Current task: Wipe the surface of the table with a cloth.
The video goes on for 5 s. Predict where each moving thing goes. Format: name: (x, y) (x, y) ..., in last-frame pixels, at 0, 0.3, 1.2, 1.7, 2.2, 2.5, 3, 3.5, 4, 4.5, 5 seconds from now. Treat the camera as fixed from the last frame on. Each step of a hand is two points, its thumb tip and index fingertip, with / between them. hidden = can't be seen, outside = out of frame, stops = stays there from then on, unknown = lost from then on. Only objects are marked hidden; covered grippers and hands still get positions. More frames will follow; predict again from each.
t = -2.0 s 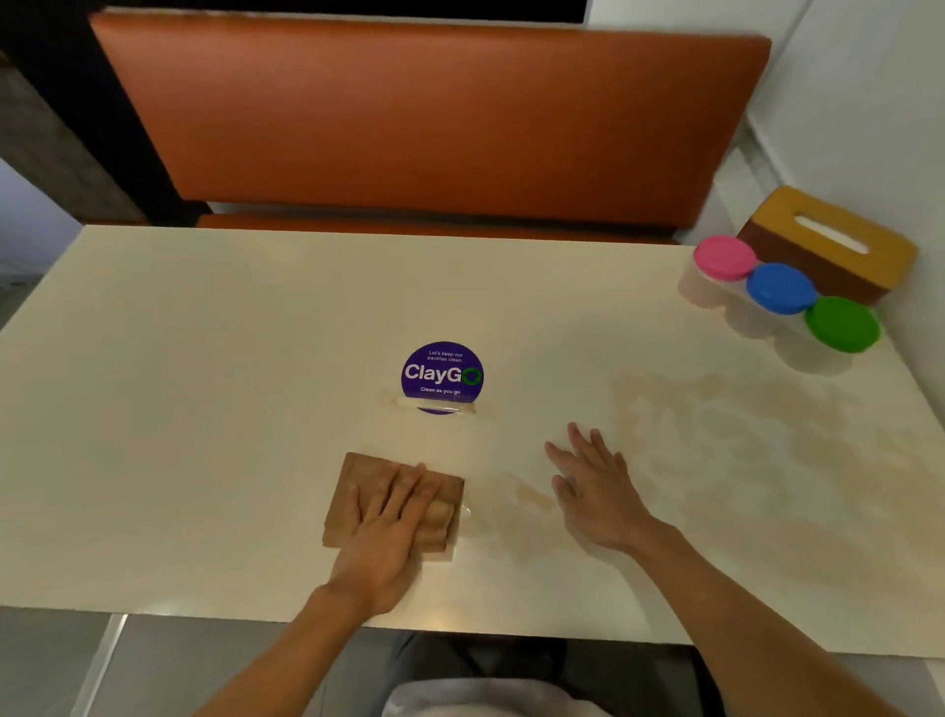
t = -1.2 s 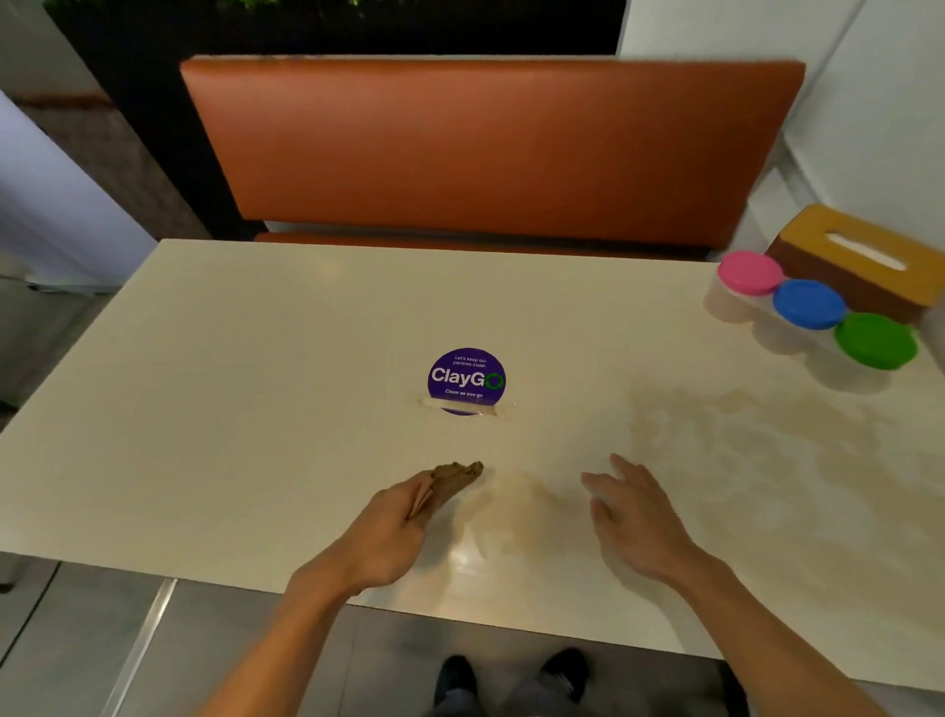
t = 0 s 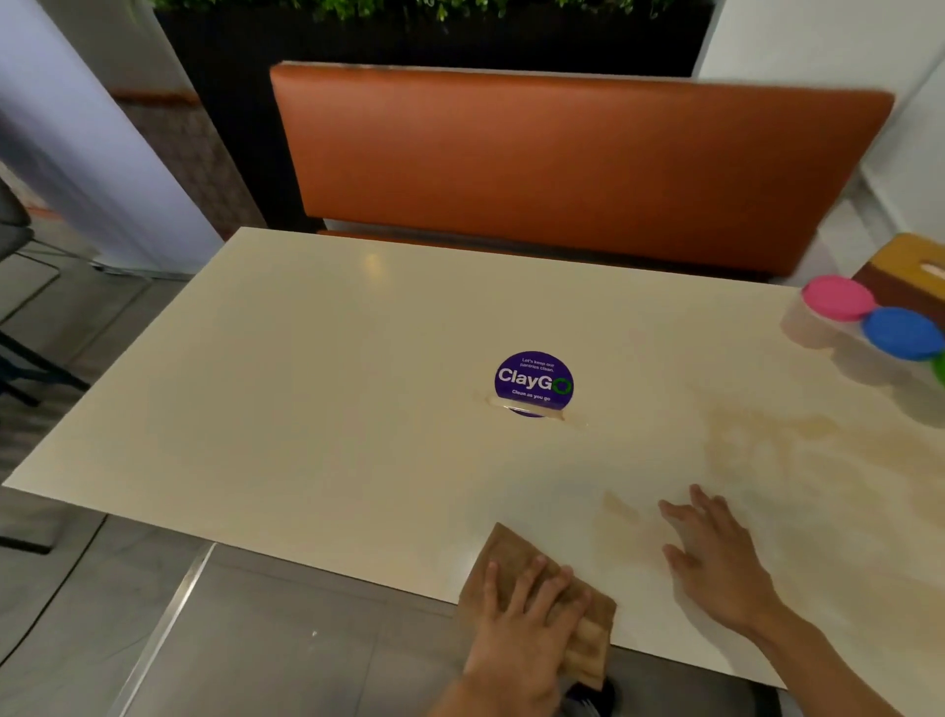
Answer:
brown folded cloth: (537, 602) (557, 616) (629, 611) (688, 598) (745, 525) (817, 411) (762, 380) (737, 421) (704, 536) (686, 634) (855, 621)
left hand: outside/(575, 643) (563, 630)/(601, 598) (656, 675)/(681, 582) (698, 612)/(728, 589) (754, 461)/(753, 470) (669, 415)/(642, 382) (627, 419)/(608, 378) (623, 418)/(605, 378) (629, 428)/(613, 386) (622, 452)/(626, 413) (597, 495)/(617, 459)
right hand: (669, 542)/(662, 499) (680, 549)/(672, 503) (734, 572)/(729, 521) (739, 547)/(722, 537) (737, 488)/(709, 483) (809, 394)/(794, 391) (753, 401)/(721, 357) (736, 442)/(694, 399) (694, 557)/(657, 502) (686, 668)/(643, 602) (817, 631)/(835, 560)

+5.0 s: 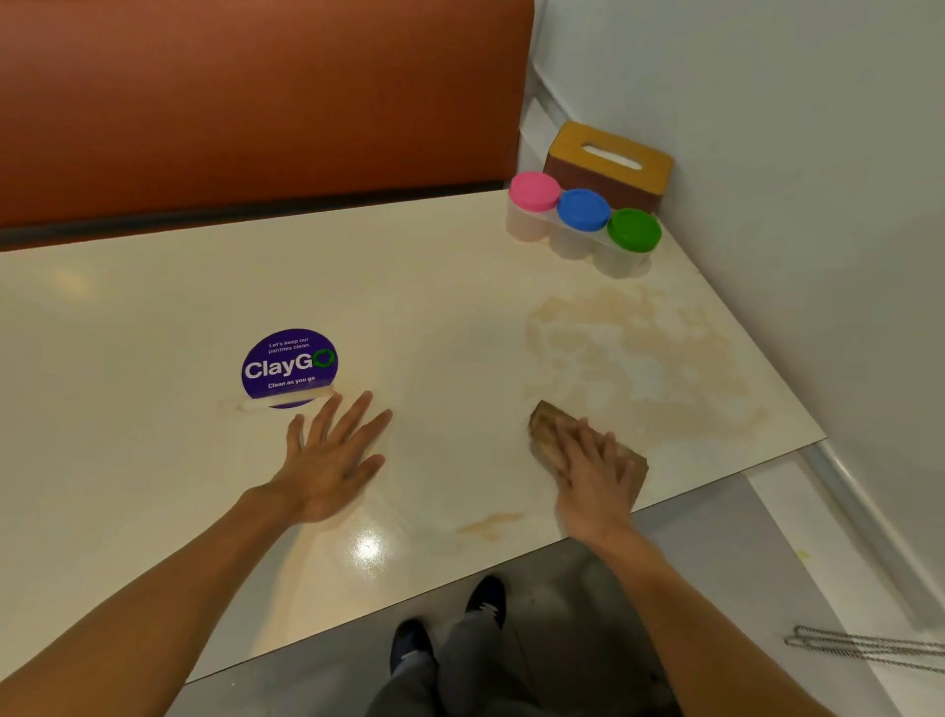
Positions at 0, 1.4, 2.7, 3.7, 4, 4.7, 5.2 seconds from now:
brown folded cloth: (588, 451) (511, 460) (530, 308) (507, 467) (399, 496) (324, 522) (552, 506)
left hand: (377, 452)/(384, 408) (381, 443)/(386, 406) (455, 353)/(452, 315) (417, 467)/(431, 428) (450, 516)/(388, 421) (385, 478)/(335, 446) (609, 480)/(565, 440)
right hand: (569, 472)/(566, 412) (510, 458)/(491, 433) (536, 330)/(497, 299) (495, 481)/(463, 461) (387, 453)/(352, 478) (584, 426)/(562, 410) (588, 424)/(563, 407)

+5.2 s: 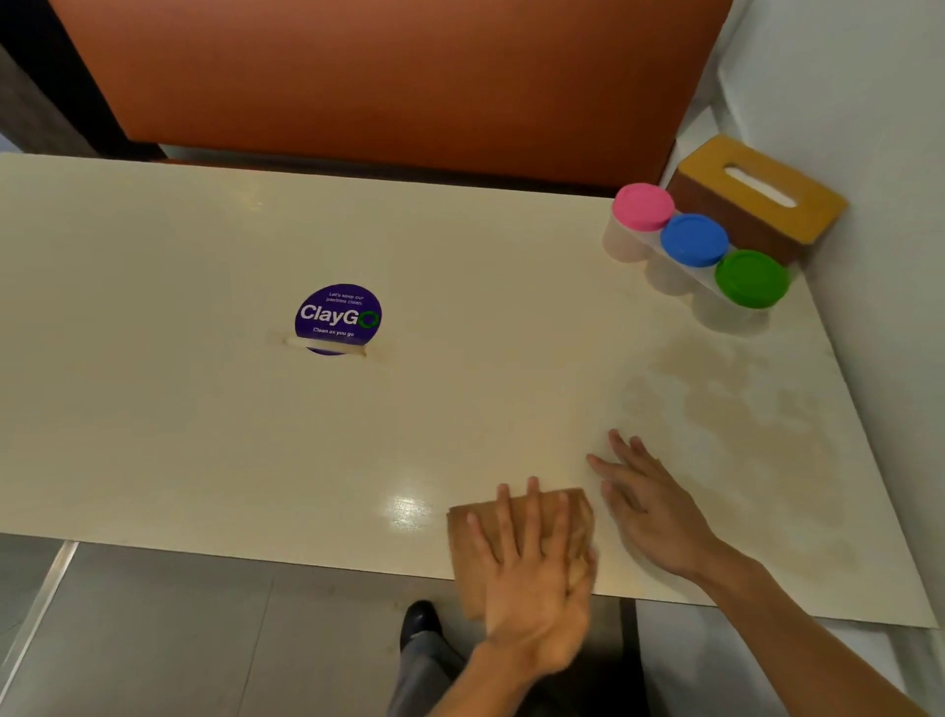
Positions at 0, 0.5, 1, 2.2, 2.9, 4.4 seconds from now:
brown folded cloth: (520, 550) (470, 426) (529, 522) (853, 512) (750, 559) (596, 446)
left hand: (593, 551)/(564, 488) (475, 396)/(503, 403) (577, 538)/(576, 479) (573, 439)/(556, 376) (571, 438)/(558, 379) (512, 415)/(518, 374)
right hand: (603, 482)/(584, 453) (672, 473)/(648, 458) (665, 485)/(643, 470) (860, 541)/(867, 470) (705, 563)/(757, 494) (608, 478)/(557, 427)

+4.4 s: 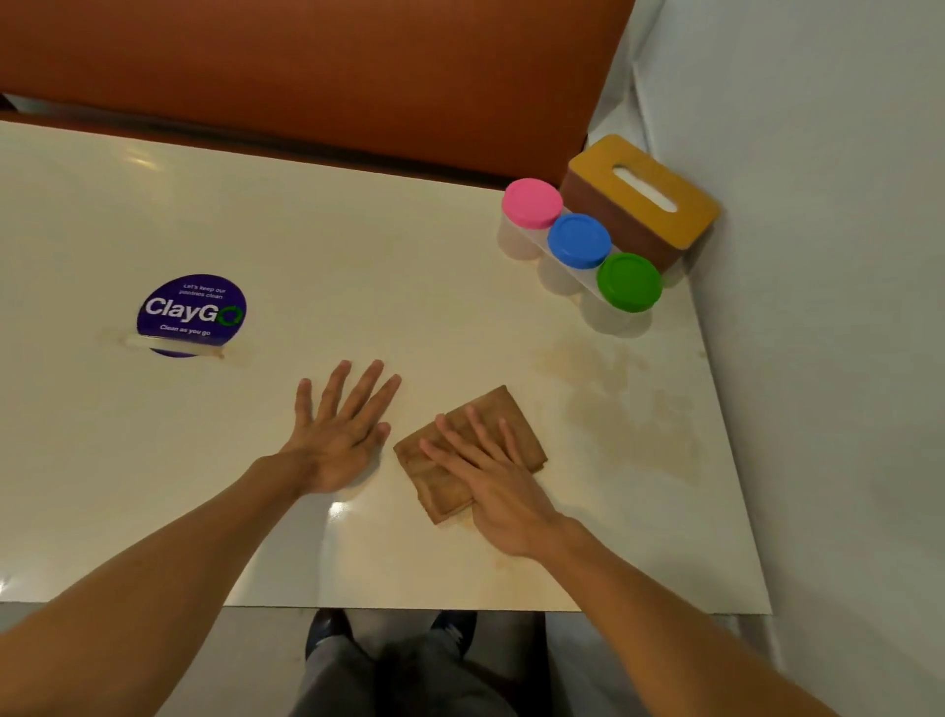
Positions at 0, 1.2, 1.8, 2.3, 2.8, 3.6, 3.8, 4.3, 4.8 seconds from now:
brown folded cloth: (470, 452) (691, 431) (569, 502) (399, 544) (259, 478) (437, 530) (505, 535) (594, 464) (701, 352)
left hand: (384, 421)/(393, 376) (388, 425)/(396, 378) (388, 424)/(396, 379) (317, 458)/(349, 429) (288, 449)/(296, 430) (470, 558)/(460, 483) (534, 561)/(532, 488) (605, 422)/(612, 431) (480, 393)/(465, 338)
right hand: (482, 484)/(427, 435) (698, 453)/(694, 387) (542, 526)/(562, 448) (355, 546)/(384, 488) (339, 403)/(286, 409) (550, 495)/(533, 466) (576, 482)/(555, 462) (599, 433)/(570, 422) (699, 372)/(677, 333)

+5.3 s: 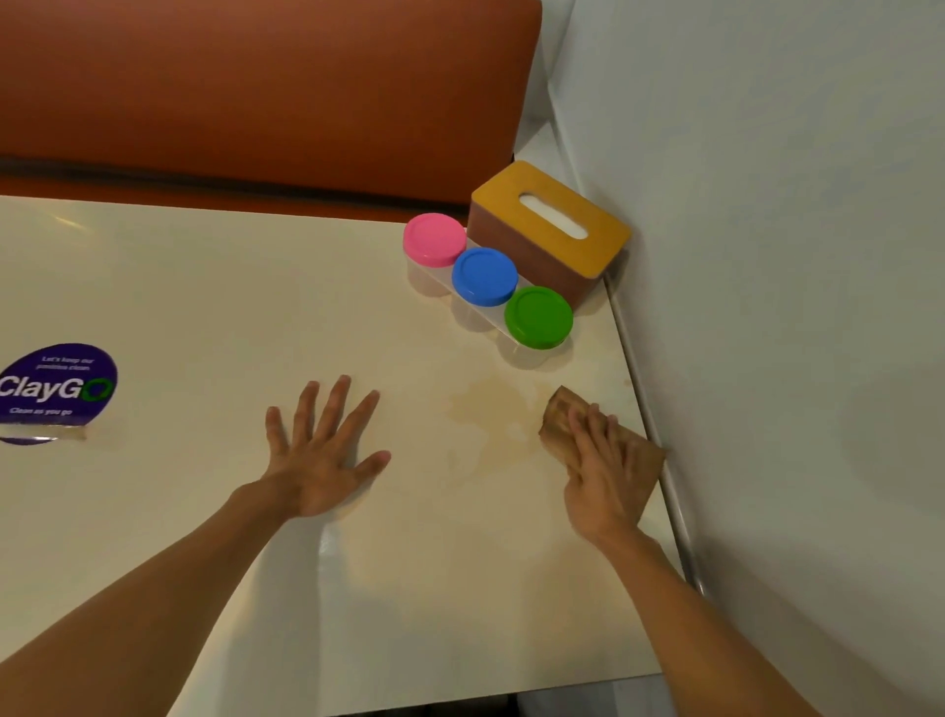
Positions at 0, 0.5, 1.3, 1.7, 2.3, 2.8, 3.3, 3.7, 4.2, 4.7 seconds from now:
brown folded cloth: (602, 448) (539, 524) (612, 386) (563, 447) (588, 384) (556, 439) (452, 475) (375, 494) (339, 323) (432, 389)
left hand: (387, 450)/(373, 390) (384, 452)/(370, 391) (388, 449)/(374, 391) (385, 448)/(371, 391) (391, 445)/(375, 387) (387, 450)/(372, 393) (384, 449)/(374, 387) (315, 569)/(337, 467) (337, 346)/(360, 324) (471, 395)/(455, 344)
right hand: (579, 469)/(582, 403) (549, 553)/(510, 492) (591, 405)/(593, 346) (545, 473)/(538, 401) (605, 430)/(588, 362) (525, 455)/(541, 391) (429, 497)/(440, 421) (346, 493)/(362, 449) (471, 427)/(463, 409) (566, 470)/(560, 429)

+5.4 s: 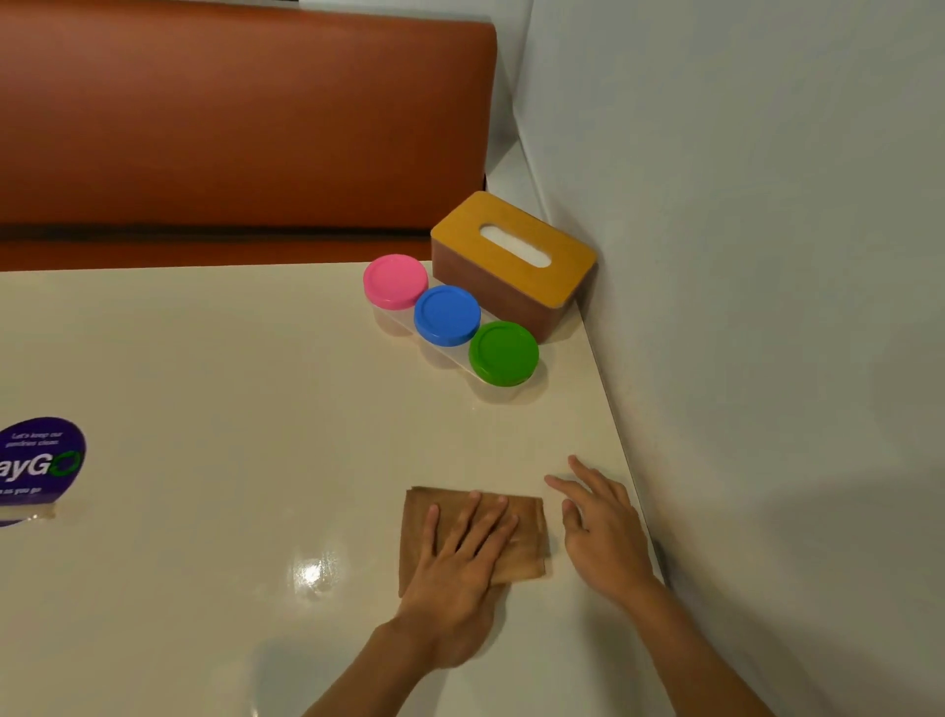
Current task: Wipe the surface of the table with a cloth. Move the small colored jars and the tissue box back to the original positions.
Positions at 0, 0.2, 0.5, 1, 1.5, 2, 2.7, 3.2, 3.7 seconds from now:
brown folded cloth: (472, 538) (458, 514) (331, 453) (484, 597) (551, 509) (572, 468) (581, 470) stops
set of three jars with pink, blue and green lids: (447, 328) (447, 328) (447, 328) (447, 328) (447, 328) (447, 328) (447, 328) (450, 328) (424, 314)
left hand: (497, 568)/(515, 510) (450, 521)/(490, 498) (342, 468)/(364, 415) (519, 620)/(516, 548) (556, 469)/(568, 478) (539, 471)/(541, 449) (431, 378)/(436, 382) (404, 285)/(379, 256) (366, 270)/(333, 254)
right hand: (568, 503)/(544, 477) (570, 505)/(549, 480) (565, 511)/(546, 482) (557, 516)/(537, 487) (590, 470)/(544, 469) (588, 450)/(595, 437) (579, 396)/(574, 382) (511, 343)/(533, 324) (498, 323)/(512, 322)

